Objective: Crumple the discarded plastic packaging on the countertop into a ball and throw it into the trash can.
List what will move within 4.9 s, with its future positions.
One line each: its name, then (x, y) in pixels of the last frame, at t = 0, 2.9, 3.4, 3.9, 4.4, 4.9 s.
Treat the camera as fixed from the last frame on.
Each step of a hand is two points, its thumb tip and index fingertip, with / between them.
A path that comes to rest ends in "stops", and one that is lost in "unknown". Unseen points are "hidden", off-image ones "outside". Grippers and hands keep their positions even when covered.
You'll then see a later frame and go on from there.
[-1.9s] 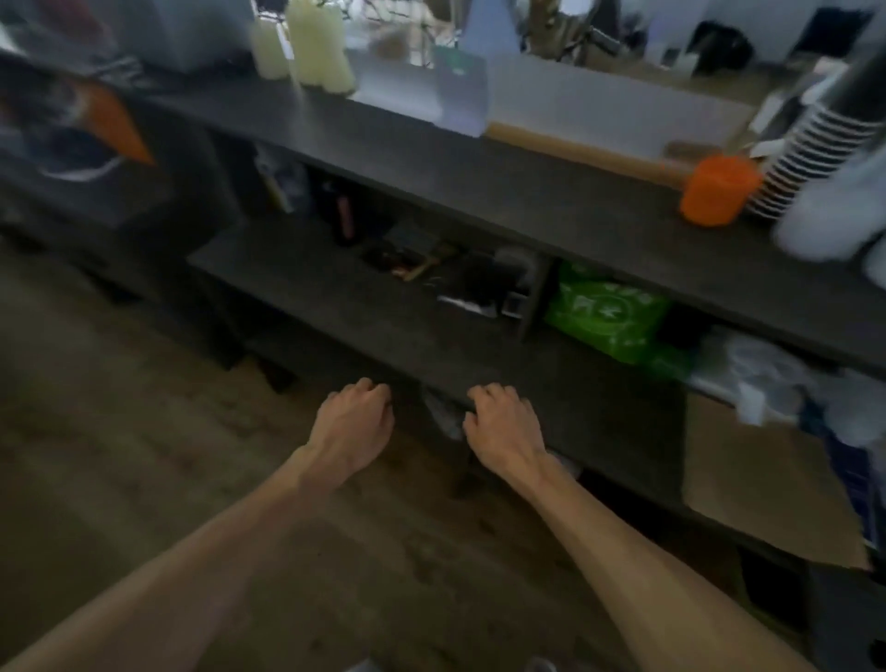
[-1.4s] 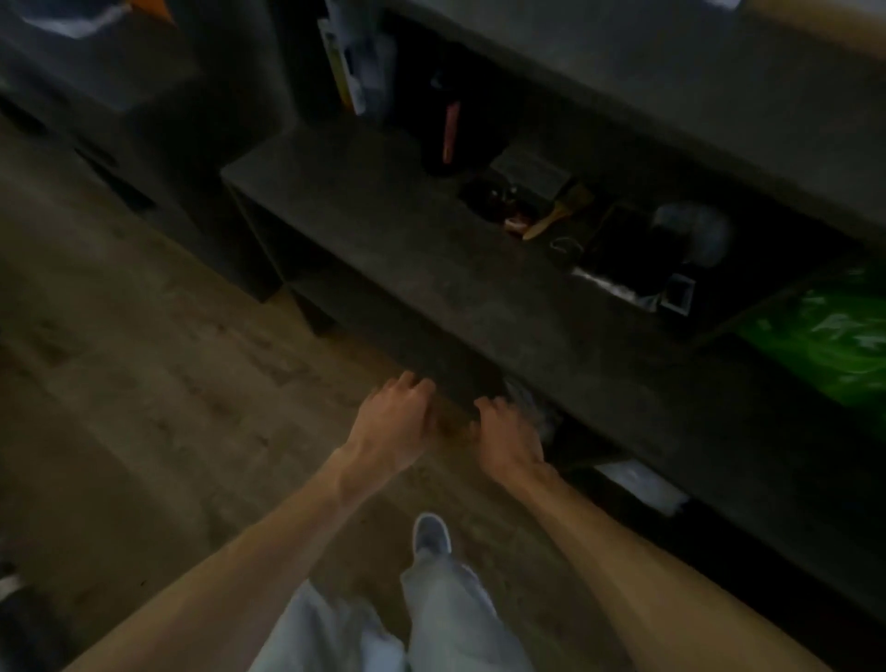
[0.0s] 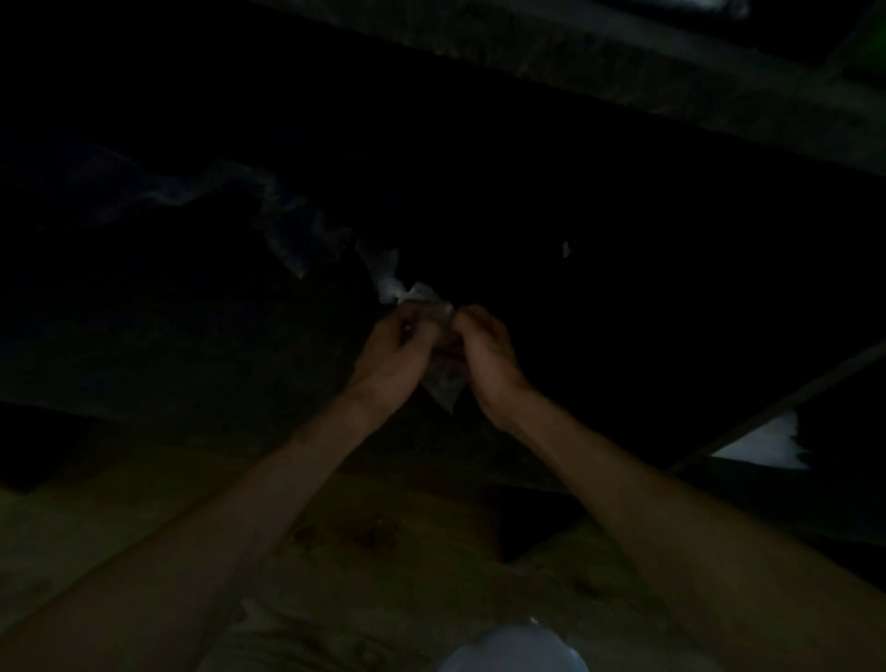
small clear plastic wrapper: (435, 339) outside outside hidden hidden hidden
left hand: (436, 315)/(451, 313) outside outside outside unknown

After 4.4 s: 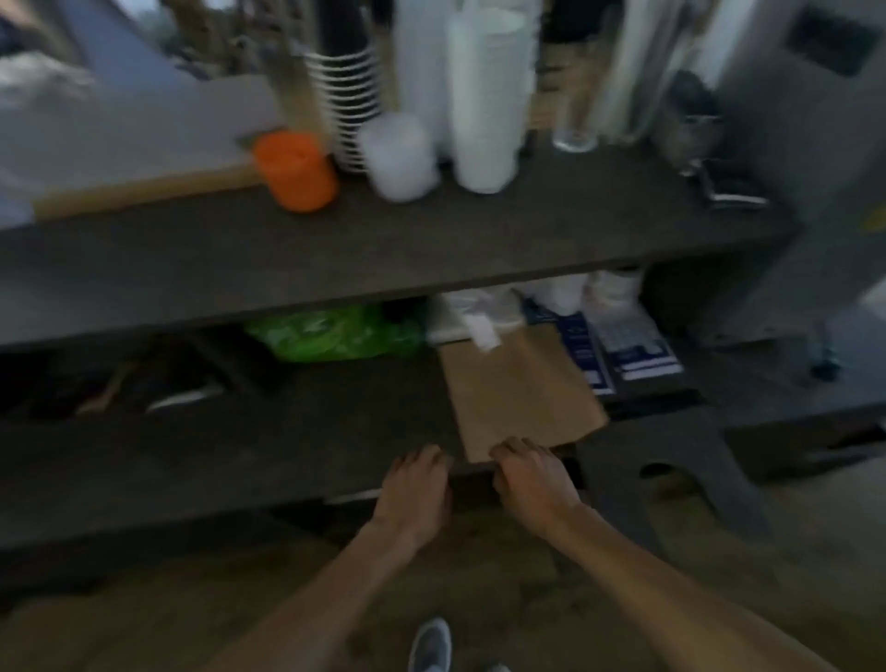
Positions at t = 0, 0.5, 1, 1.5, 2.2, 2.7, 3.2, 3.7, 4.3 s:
long translucent plastic bag: hidden hidden hidden (68, 466) (99, 529) (97, 518) (78, 555) outside (49, 618)
left hand: (445, 480)/(453, 458) outside outside (85, 561)/(77, 543) (89, 515)/(67, 487) (100, 530)/(102, 541) (90, 557)/(93, 532) outside (142, 576)/(172, 569)
right hand: (498, 468)/(490, 450) (43, 585)/(58, 562) (22, 605)/(39, 580) (136, 498)/(136, 473) (118, 569)/(120, 566) (111, 535)/(113, 511) (84, 554)/(93, 542) outside (191, 549)/(198, 534)

